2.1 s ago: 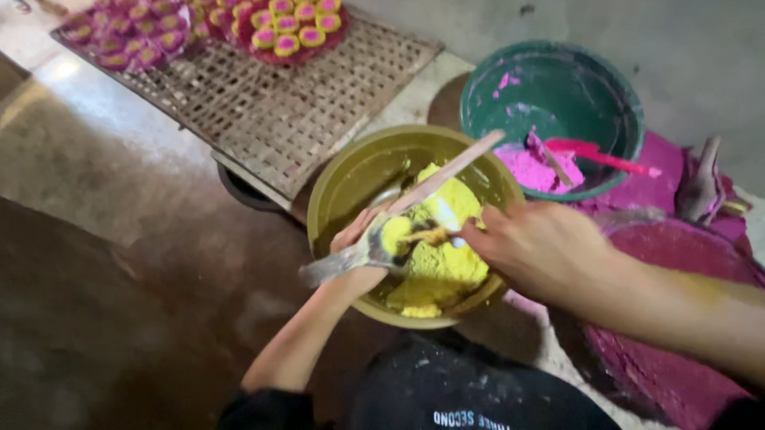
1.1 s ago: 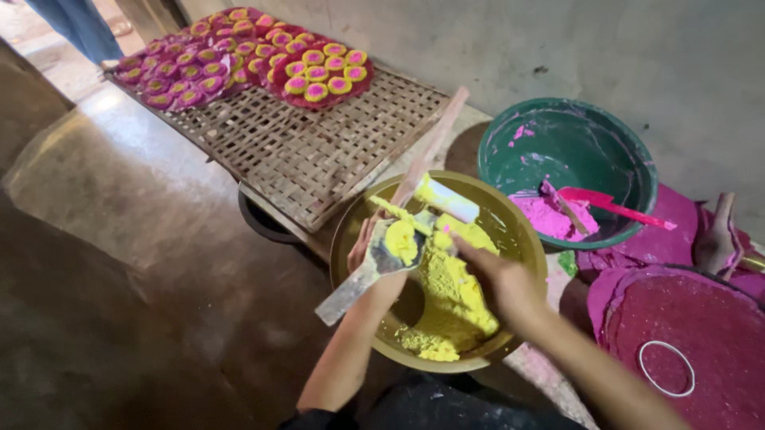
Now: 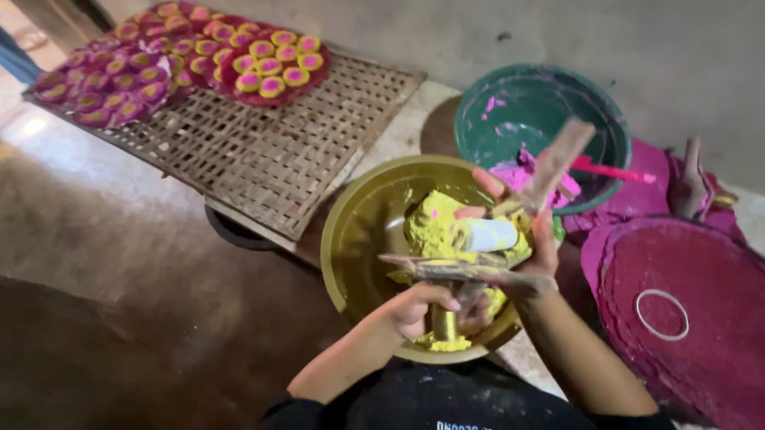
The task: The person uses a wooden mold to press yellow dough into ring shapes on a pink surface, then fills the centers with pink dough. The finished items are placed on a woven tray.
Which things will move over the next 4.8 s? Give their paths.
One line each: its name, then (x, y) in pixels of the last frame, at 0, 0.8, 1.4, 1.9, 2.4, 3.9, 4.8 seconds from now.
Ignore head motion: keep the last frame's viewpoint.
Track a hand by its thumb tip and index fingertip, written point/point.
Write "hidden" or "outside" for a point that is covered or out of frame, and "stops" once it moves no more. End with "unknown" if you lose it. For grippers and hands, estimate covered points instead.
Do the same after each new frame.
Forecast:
wooden dough press with brass barrel: (472, 260) (486, 284) (528, 295) (487, 274) (506, 205) (572, 181) (586, 229)
left hand: (445, 304)/(470, 285) (495, 300)/(504, 281) (491, 285)/(457, 221) (462, 234)/(445, 203) (485, 139)/(470, 130) (475, 233)/(473, 171) (530, 242)/(521, 225)
right hand: (527, 238)/(530, 172) (535, 317)/(554, 247) (567, 367)/(556, 280) (521, 341)/(528, 258) (538, 254)/(519, 252) (630, 226)/(528, 227) (620, 271)/(538, 277)

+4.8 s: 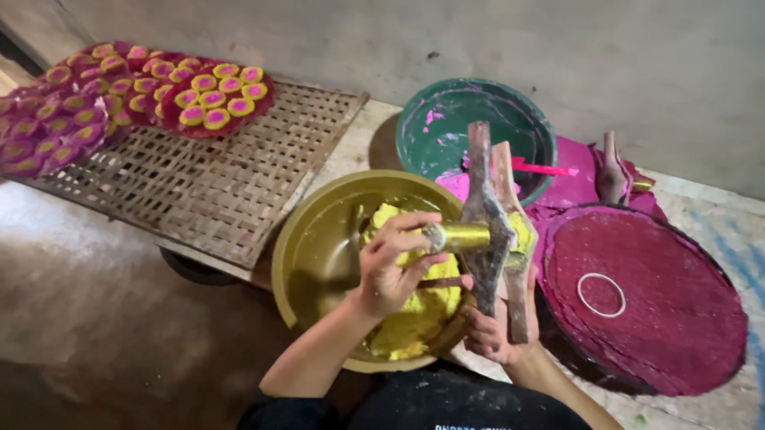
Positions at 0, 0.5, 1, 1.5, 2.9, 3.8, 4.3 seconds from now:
wooden dough press with brass barrel: (496, 236) (615, 264) (660, 288) (654, 282) (698, 305) (661, 273) (648, 261)
left hand: (445, 254)/(430, 241) (572, 287)/(560, 279) (616, 317)/(606, 308) (608, 310)/(601, 292) (634, 225)/(648, 219) (574, 220)/(588, 217) (570, 201)/(586, 204)
right hand: (538, 269)/(467, 284) (643, 293)/(571, 308) (693, 311)/(619, 330) (687, 306)/(623, 327) outside/(707, 345) (708, 281)/(720, 335) (689, 278)/(679, 299)

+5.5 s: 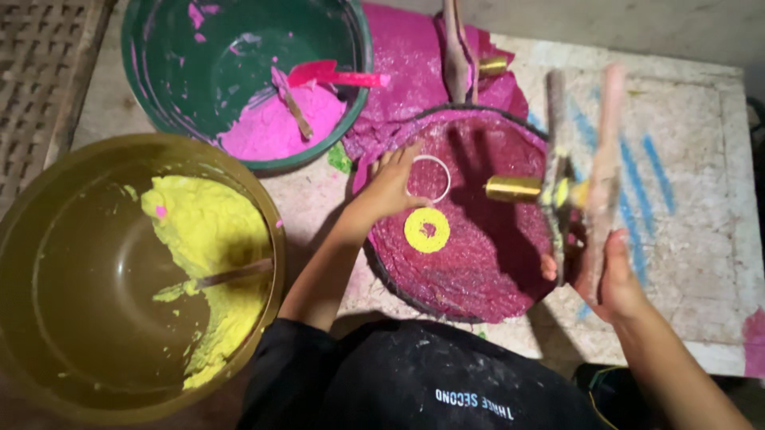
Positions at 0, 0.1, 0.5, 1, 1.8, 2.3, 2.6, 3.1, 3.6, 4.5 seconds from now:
wooden dough press with brass barrel: (571, 193) (538, 198) (452, 161) (442, 153) (484, 140) (577, 185) (601, 214) outside (188, 406) outside
wooden spatula with yellow dough: (218, 278) (218, 278) (218, 278) (218, 278) (218, 278) (218, 278) (218, 278) (218, 278) (218, 278) (160, 243)
thin white ring: (427, 179) (424, 185) (420, 181) (420, 181) (420, 181) (426, 171) (454, 156) stops
left hand: (432, 202)/(420, 138) (434, 187)/(429, 136) (342, 96)/(374, 107) (345, 105)/(370, 116) (390, 105)/(417, 98) (440, 196)/(415, 132) (518, 231)/(525, 142) outside/(416, 406) outside/(176, 419) (21, 362)/outside
right hand: (628, 234)/(550, 234) (598, 230)/(535, 247) (494, 159)/(503, 207) (477, 154)/(497, 189) (531, 150)/(540, 180) (614, 224)/(554, 229) (604, 269)/(575, 272) outside/(508, 410) (321, 323)/(285, 329) (190, 245)/(188, 239)

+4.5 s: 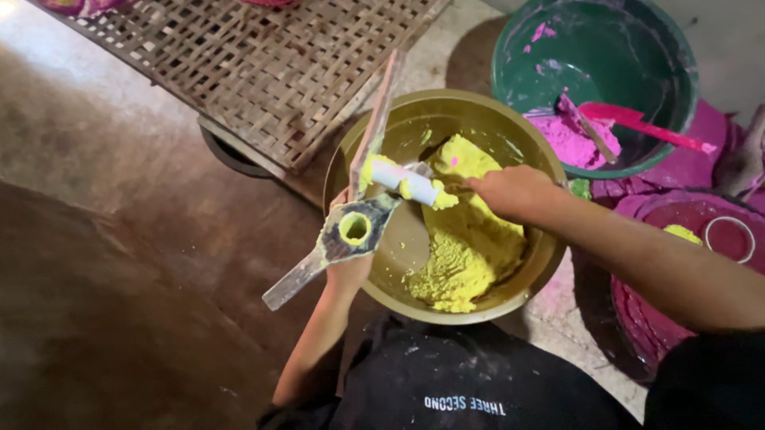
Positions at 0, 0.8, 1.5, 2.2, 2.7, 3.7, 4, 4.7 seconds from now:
wooden dough press with brass barrel: (359, 215) (418, 221) (443, 197) (403, 163) (412, 166) (422, 206) (437, 209) (398, 161)
wooden spatula with yellow dough: (459, 185) (514, 238) (466, 161) (479, 210) (501, 221) (494, 224) (467, 222) (465, 192)
left hand: (379, 219)/(364, 195) (426, 233)/(409, 183) (457, 201)/(452, 179) (426, 181)/(424, 161) (426, 185)/(415, 142) (430, 222)/(430, 186) (437, 221)/(447, 185) (400, 169)/(397, 131)
right hand: (484, 198)/(471, 193) (577, 242)/(540, 230) (549, 240)/(519, 190) (516, 244)/(505, 251) (525, 243)/(508, 213) (556, 247)/(525, 224) (512, 238)/(494, 218) (488, 233)/(479, 205)

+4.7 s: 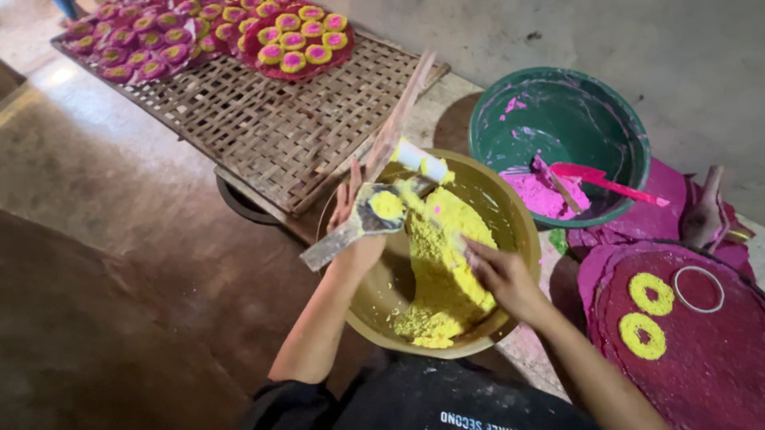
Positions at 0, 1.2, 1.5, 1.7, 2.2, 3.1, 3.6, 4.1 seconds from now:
wooden dough press with brass barrel: (382, 201) (371, 190) (382, 188) (383, 190) (306, 174) outside outside outside
wooden spatula with yellow dough: (445, 232) (494, 222) (469, 229) (479, 221) (432, 258) (483, 275) stops
round tray with pink sheets: (684, 340) (684, 340) (684, 340) (684, 340) (684, 340) (684, 340) (684, 340) (695, 352)
left hand: (384, 208)/(382, 175) (359, 215)/(366, 196) (376, 221)/(381, 213) (375, 226)/(381, 218) (326, 211)/(330, 192) outside (703, 377)/(721, 354) (596, 276)/(598, 275)
right hand: (463, 268)/(455, 242) (518, 235)/(503, 218) (489, 243)/(477, 230) (500, 234)/(489, 215) (461, 267)/(461, 230) outside outside outside

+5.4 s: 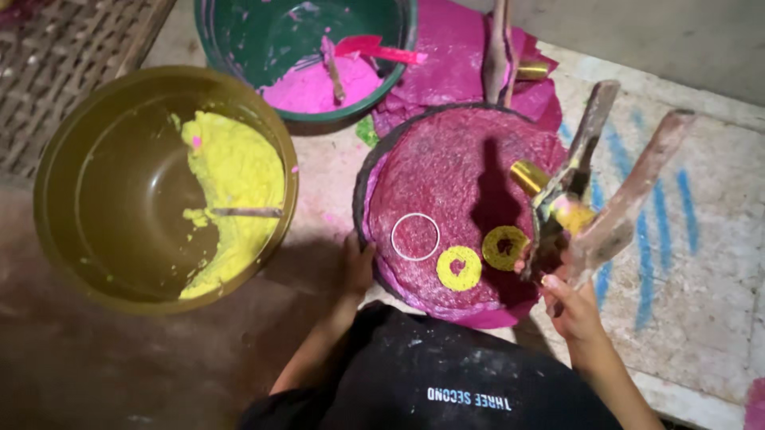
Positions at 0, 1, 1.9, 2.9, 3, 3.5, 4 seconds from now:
wooden dough press with brass barrel: (571, 215) (560, 208) (436, 190) (468, 193) (517, 195) (598, 203) (600, 218)
thin white ring: (415, 236) (434, 215) (422, 214) (422, 214) (422, 214) (431, 179) (398, 164)
round tray with pink sheets: (464, 213) (470, 190) (470, 190) (470, 190) (470, 190) (470, 190) (475, 187)
left hand: (374, 237)/(368, 218) (437, 247)/(439, 220) (345, 139)/(363, 129) (393, 142)/(419, 129) (420, 160)/(435, 135) (435, 220)/(426, 147) (384, 191)/(375, 159)
right hand: (548, 279)/(543, 236) (551, 277)/(542, 233) (481, 202)/(483, 246) (523, 208)/(527, 252) (570, 207)/(556, 252) (661, 250)/(571, 244) (656, 271)/(568, 257)

